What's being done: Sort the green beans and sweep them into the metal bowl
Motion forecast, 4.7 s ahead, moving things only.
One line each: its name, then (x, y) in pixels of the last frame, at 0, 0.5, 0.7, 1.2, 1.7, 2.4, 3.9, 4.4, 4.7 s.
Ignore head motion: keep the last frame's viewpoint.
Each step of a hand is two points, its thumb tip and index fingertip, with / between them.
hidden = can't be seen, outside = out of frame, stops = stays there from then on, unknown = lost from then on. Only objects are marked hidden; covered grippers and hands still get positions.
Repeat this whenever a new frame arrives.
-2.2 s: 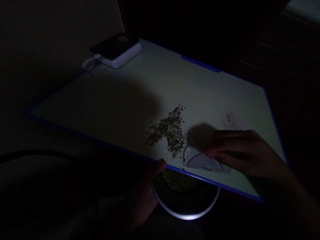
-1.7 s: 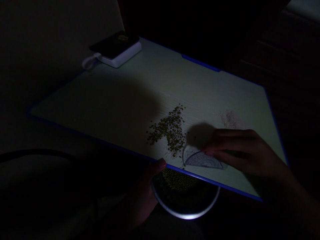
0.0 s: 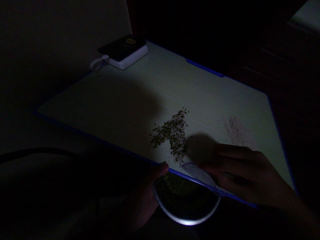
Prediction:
clear plastic protractor: (200, 173) (205, 172) (209, 169) (218, 162) (220, 156) (215, 154) (200, 166) (199, 173) (204, 154)
left hand: (165, 165)/(175, 165) (164, 165)/(172, 160) (164, 166)/(172, 161) (163, 165)/(170, 161) (164, 167)/(170, 161) (163, 167)/(168, 159) (168, 166)/(173, 164) (168, 167)/(174, 166) (165, 169)/(169, 161)
right hand: (215, 175)/(202, 175) (216, 168)/(211, 170) (216, 163)/(213, 166) (223, 154)/(218, 155) (234, 146)/(229, 148) (223, 144)/(223, 148) (210, 161)/(199, 160) (211, 168)/(198, 168) (216, 151)/(210, 148)

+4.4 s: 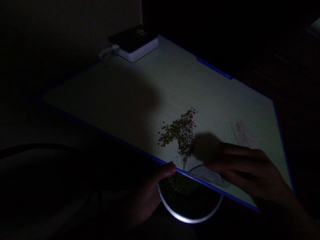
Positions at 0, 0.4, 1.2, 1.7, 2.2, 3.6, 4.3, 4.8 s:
clear plastic protractor: (207, 175) (212, 156) (189, 181) (221, 154) (208, 152) (205, 176) (216, 158) (209, 151)
round metal bowl: (190, 194) (189, 194) (152, 180) (161, 180) (164, 184) (169, 190) (168, 190) (165, 190)
left hand: (173, 167)/(179, 165) (170, 168)/(173, 160) (138, 156)/(138, 152) (147, 163)/(148, 160) (145, 164)/(149, 160) (153, 161)/(158, 153) (154, 163)/(155, 156) (150, 161)/(157, 153)
right hand: (219, 170)/(207, 170) (224, 153)/(219, 150) (200, 180)/(195, 164) (236, 159)/(229, 151) (223, 155)/(213, 152) (224, 186)/(214, 176) (229, 177)/(221, 164) (223, 163)/(212, 154)

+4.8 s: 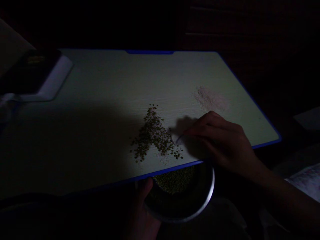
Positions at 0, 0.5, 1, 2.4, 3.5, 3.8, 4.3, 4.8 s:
clear plastic protractor: (183, 135) (187, 144) (192, 153) (188, 160) (187, 131) (190, 140) (189, 158) (193, 143)
left hand: (147, 177)/(152, 163) (148, 178)/(151, 171) (150, 177)/(152, 165) (153, 178)/(154, 173) (151, 177)/(156, 163) (152, 178)/(153, 171) (154, 176)/(156, 165) (154, 176)/(153, 164)
right hand: (200, 138)/(187, 137) (203, 144)/(191, 142) (208, 151)/(196, 148) (206, 156)/(192, 153) (205, 136)/(192, 131) (207, 138)/(194, 138) (208, 157)/(194, 153) (211, 153)/(203, 145)

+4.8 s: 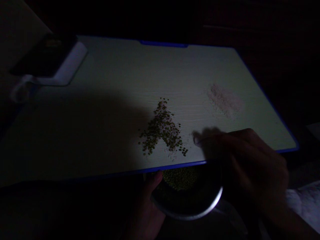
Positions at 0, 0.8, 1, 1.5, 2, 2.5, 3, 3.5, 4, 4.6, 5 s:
clear plastic protractor: (202, 140) (190, 138) (184, 141) (183, 151) (187, 156) (188, 157) (186, 144) (185, 148) (190, 150) (188, 157) (183, 154)
left hand: (159, 170)/(158, 158) (159, 170)/(160, 156) (155, 171)/(154, 156) (153, 170)/(152, 155) (156, 169)/(154, 155) (153, 169)/(152, 153) (155, 169)/(156, 152) (153, 171)/(150, 156) (155, 170)/(152, 156) (154, 171)/(158, 164) (155, 170)/(157, 158)
right hand: (221, 152)/(214, 143) (207, 146)/(195, 140) (203, 143)/(189, 139) (204, 146)/(187, 146) (208, 152)/(191, 150) (210, 154)/(193, 153) (206, 148)/(192, 143) (205, 147)/(190, 144) (211, 147)/(195, 147) (208, 154)/(191, 156) (205, 152)/(189, 151)

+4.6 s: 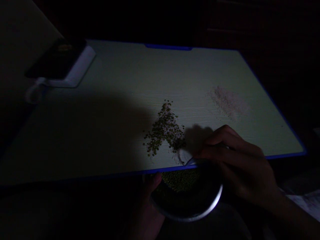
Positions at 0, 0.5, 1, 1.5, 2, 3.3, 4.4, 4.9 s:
clear plastic protractor: (193, 160) (188, 157) (187, 160) (195, 159) (193, 149) (188, 136) (193, 153) (189, 146)
left hand: (158, 172)/(161, 166) (158, 172)/(161, 159) (158, 172)/(159, 160) (159, 171)/(157, 155) (158, 172)/(161, 157) (159, 172)/(155, 175) (159, 171)/(162, 165) (158, 172)/(159, 160)
right hand: (212, 157)/(195, 159) (209, 156)/(194, 154) (208, 158)/(192, 159) (217, 164)/(205, 159) (213, 156)/(199, 151) (209, 142)/(193, 136) (218, 156)/(205, 150) (213, 151)/(197, 146)

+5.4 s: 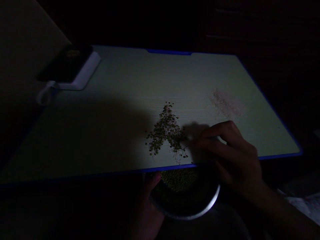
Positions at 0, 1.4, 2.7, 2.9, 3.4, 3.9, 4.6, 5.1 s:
clear plastic protractor: (190, 142) (189, 158) (191, 156) (188, 158) (187, 161) (206, 151) (205, 141) (204, 161)
left hand: (156, 171)/(158, 160) (158, 171)/(162, 158) (156, 171)/(159, 161) (157, 171)/(159, 161) (158, 170)/(159, 160) (163, 172)/(163, 169) (159, 174)/(158, 169) (164, 173)/(163, 166)
right hand: (210, 149)/(194, 145) (211, 161)/(198, 156) (211, 157)/(197, 157) (209, 156)/(195, 157) (205, 158)/(192, 162) (224, 159)/(214, 156) (224, 150)/(213, 144) (225, 167)/(214, 162)

